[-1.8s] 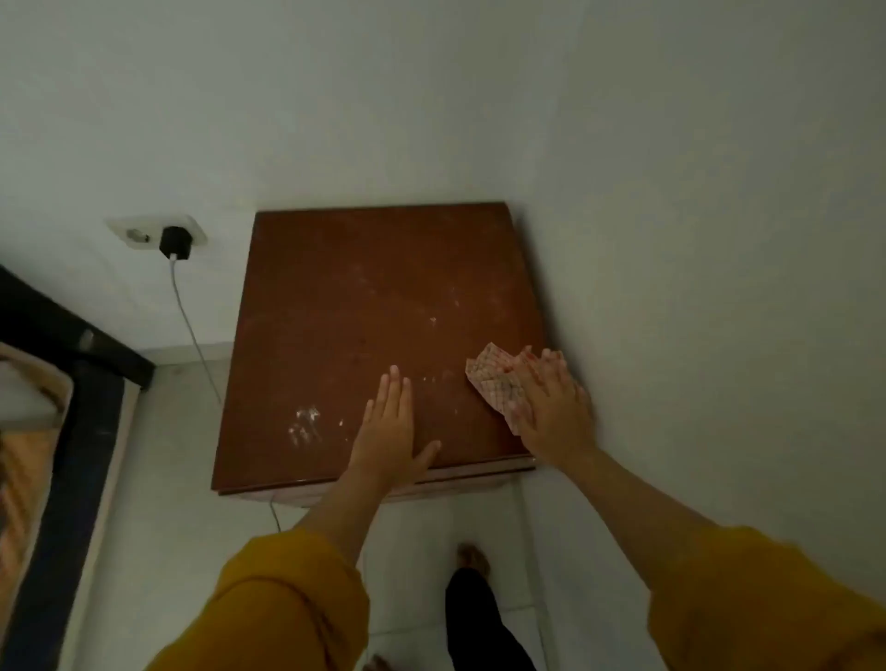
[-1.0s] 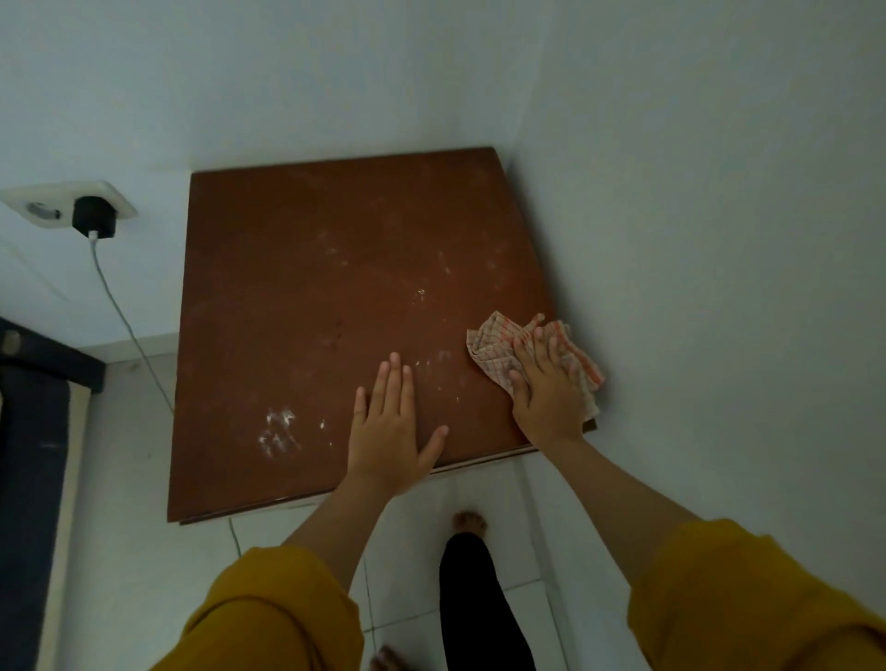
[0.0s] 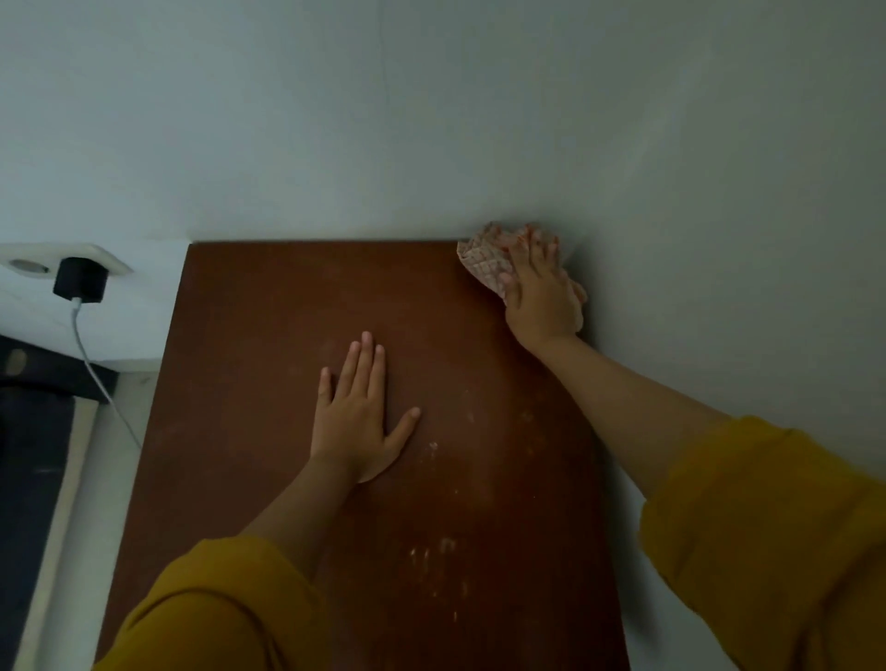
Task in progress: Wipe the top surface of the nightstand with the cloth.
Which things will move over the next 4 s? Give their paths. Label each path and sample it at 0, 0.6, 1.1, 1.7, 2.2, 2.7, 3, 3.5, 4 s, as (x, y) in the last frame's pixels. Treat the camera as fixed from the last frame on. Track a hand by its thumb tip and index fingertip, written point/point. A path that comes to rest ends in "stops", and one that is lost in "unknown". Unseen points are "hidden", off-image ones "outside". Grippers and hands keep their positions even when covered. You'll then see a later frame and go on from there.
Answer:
red and white checkered cloth: (509, 267) (520, 287) (542, 431) (554, 624) (524, 549) (458, 268) (466, 271) (469, 316) (481, 501)
left hand: (415, 405)/(376, 345) (417, 403)/(377, 341) (424, 526)/(377, 443) outside/(380, 557) (415, 624)/(363, 508) (399, 415)/(355, 340) (397, 406)/(356, 337) (405, 418)/(358, 342) outside/(362, 534)
right hand: (509, 274)/(517, 243) (491, 292)/(502, 260) (506, 443)/(521, 395) (519, 640)/(533, 583) (540, 567)/(543, 531) (465, 278)/(466, 257) (433, 275)/(438, 245) (433, 329)/(440, 295) (437, 519)/(444, 467)

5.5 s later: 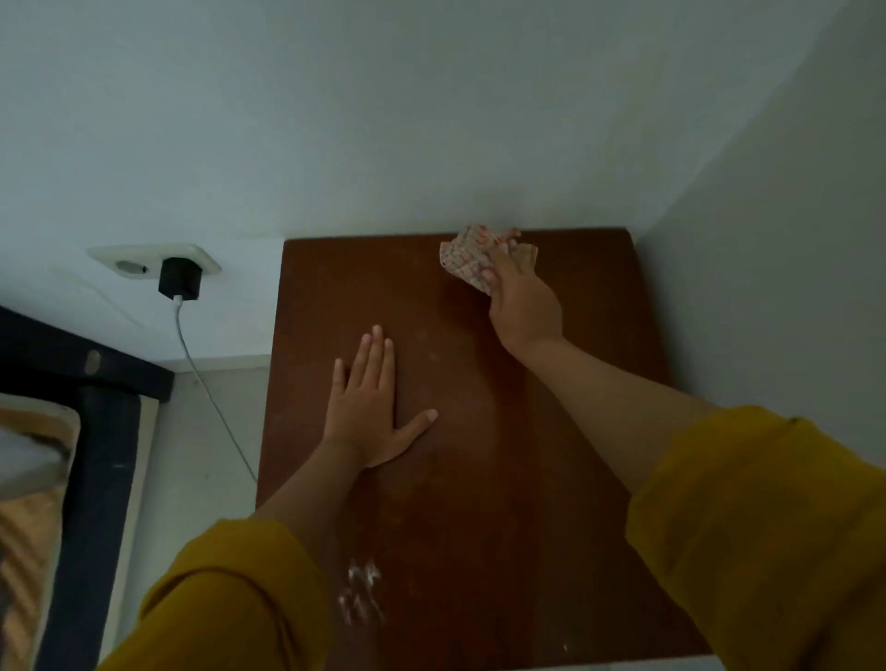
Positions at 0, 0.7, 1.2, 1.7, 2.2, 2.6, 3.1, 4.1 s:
red and white checkered cloth: (485, 259) (486, 272) (515, 414) (550, 555) (548, 624) (524, 597) (427, 313) (431, 294)
left hand: (436, 408)/(387, 338) (432, 400)/(388, 335) (468, 529)/(413, 437) (479, 625)/(423, 491) (478, 626)/(420, 495) (447, 639)/(387, 512) (385, 426)/(337, 347) (382, 409)/(337, 340)
right hand: (490, 269)/(490, 244) (459, 285)/(462, 250) (482, 431)/(487, 384) (513, 575)/(518, 522) outside/(549, 643) (561, 625)/(553, 579) (442, 330)/(440, 297) (398, 310)/(400, 277)

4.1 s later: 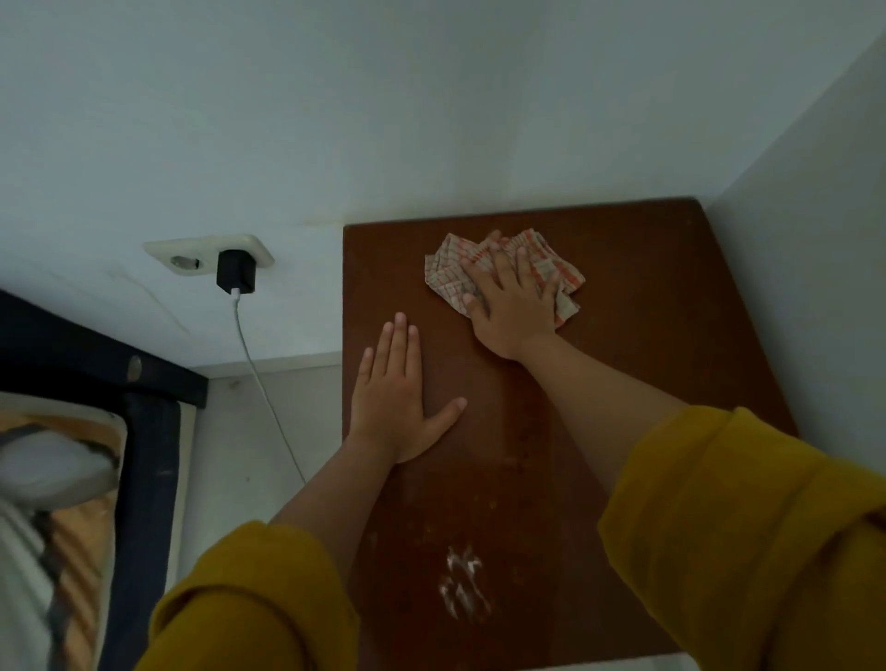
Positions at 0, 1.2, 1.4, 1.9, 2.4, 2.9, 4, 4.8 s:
red and white checkered cloth: (501, 274) (569, 622) (564, 635) (539, 640) (451, 373) (443, 254) (461, 376) (484, 581)
left hand: (464, 393)/(409, 325) outside/(397, 550) outside/(398, 548) outside/(394, 555) (441, 505)/(380, 418) (445, 451)/(394, 379) (442, 586)/(381, 467) outside/(386, 514)
right hand: (468, 291)/(466, 258) (528, 644)/(529, 583) (545, 664)/(533, 611) (572, 641)/(569, 630) (477, 381)/(470, 344) (423, 272)/(413, 244) (428, 402)/(418, 364) (453, 607)/(440, 557)

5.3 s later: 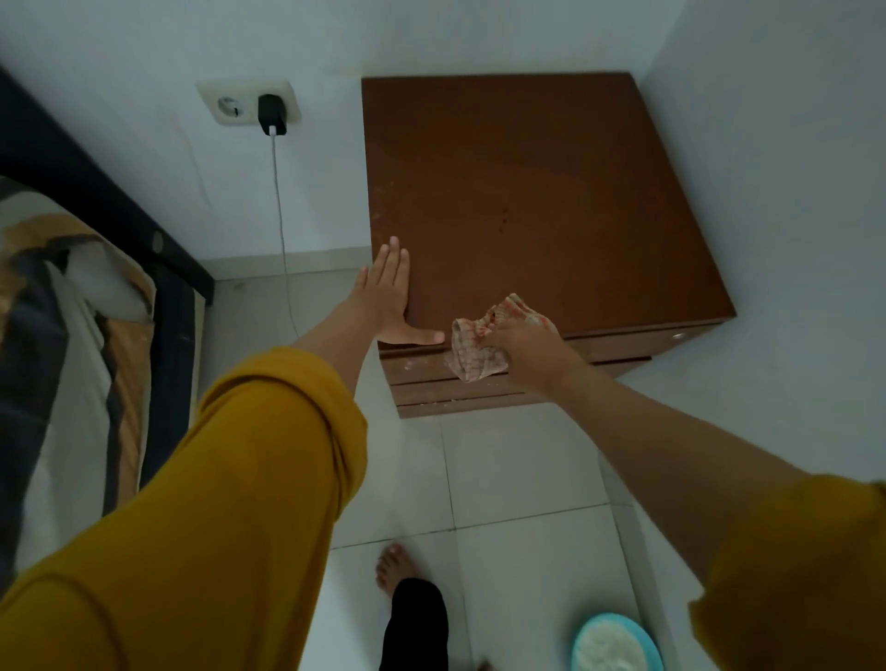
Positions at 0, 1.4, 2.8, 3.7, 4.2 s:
red and white checkered cloth: (496, 340) (396, 93) (431, 264) (456, 317) (463, 335)
left hand: (446, 340)/(404, 248) (433, 221)/(388, 189) (430, 333)/(375, 294) (403, 321)/(395, 286) (401, 325)/(413, 307)
right hand: (508, 357)/(475, 340) (379, 99)/(368, 86) (406, 286)/(391, 260) (426, 336)/(415, 311) (429, 343)/(429, 344)

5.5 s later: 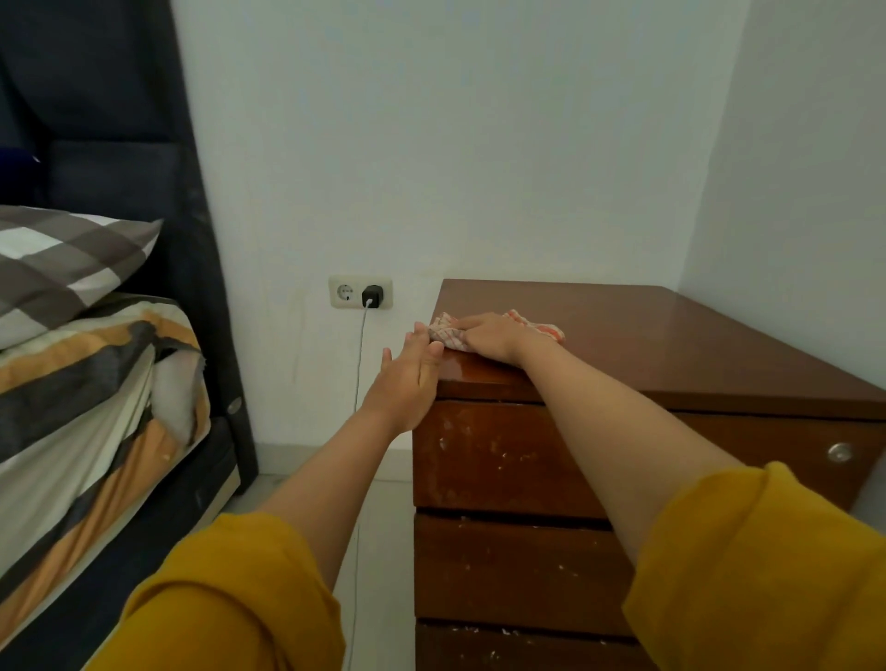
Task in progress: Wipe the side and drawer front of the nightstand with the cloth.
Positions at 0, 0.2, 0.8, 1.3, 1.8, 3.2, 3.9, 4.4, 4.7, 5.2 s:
red and white checkered cloth: (491, 331) (495, 342) (488, 369) (555, 385) (564, 385) (507, 418) (576, 420) (610, 422) (642, 427) (722, 435)
wooden drawer with silver lock: (642, 463) (642, 463) (642, 463) (642, 463) (642, 463) (653, 485) (661, 491) stops
left hand: (439, 341)/(423, 322) (440, 343)/(414, 322) (399, 325)/(429, 343) (435, 368)/(430, 347) (432, 406)/(413, 366) (416, 401)/(416, 370) (421, 399)/(413, 367) (468, 431)/(454, 390) (472, 429)/(455, 388) (470, 426)/(454, 400)
right hand: (463, 333)/(448, 325) (466, 344)/(451, 337) (456, 377)/(435, 360) (536, 403)/(507, 386) (539, 394)/(515, 371) (476, 439)/(430, 401) (562, 449)/(504, 397) (585, 446)/(541, 403) (610, 447)/(572, 406) (689, 453)/(648, 411)

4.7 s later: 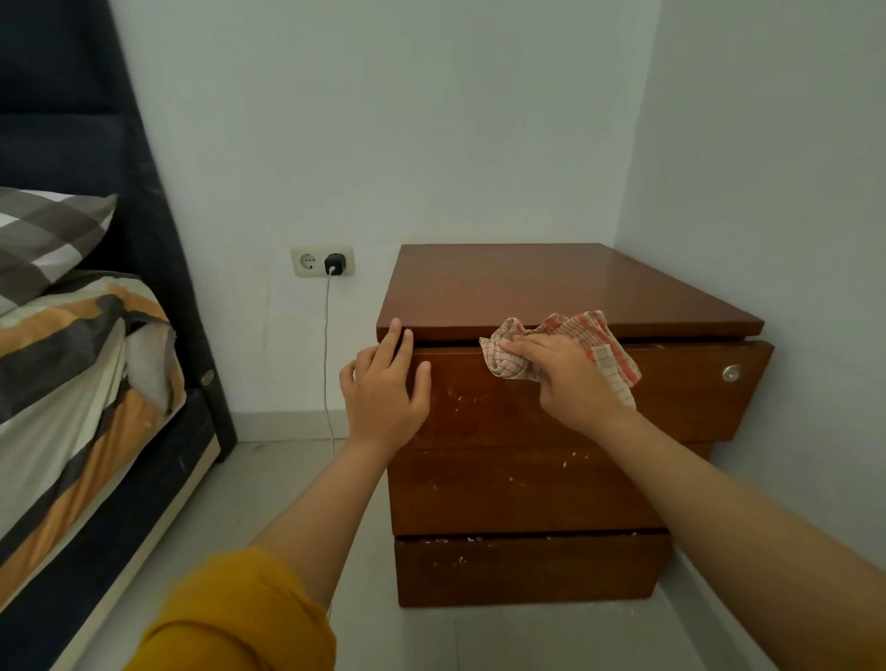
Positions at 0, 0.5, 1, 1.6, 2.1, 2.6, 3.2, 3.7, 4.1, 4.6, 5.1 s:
red and white checkered cloth: (561, 353) (622, 355) (626, 356) (656, 360) (719, 366) (726, 363) (700, 423) (717, 365) (749, 354) (749, 362) (705, 422)
left hand: (425, 363)/(409, 332) (424, 363)/(410, 343) (424, 363)/(410, 343) (423, 364)/(407, 342) (429, 365)/(413, 344) (434, 365)/(417, 345) stops
right hand: (538, 371)/(507, 340) (598, 371)/(568, 341) (619, 365)/(594, 333) (645, 378)/(619, 338) (703, 352)/(715, 324) (707, 347)/(749, 330) (709, 403)/(740, 419) (721, 341)/(754, 359) (748, 333)/(798, 342) (767, 340)/(795, 362) (724, 419)/(743, 433)

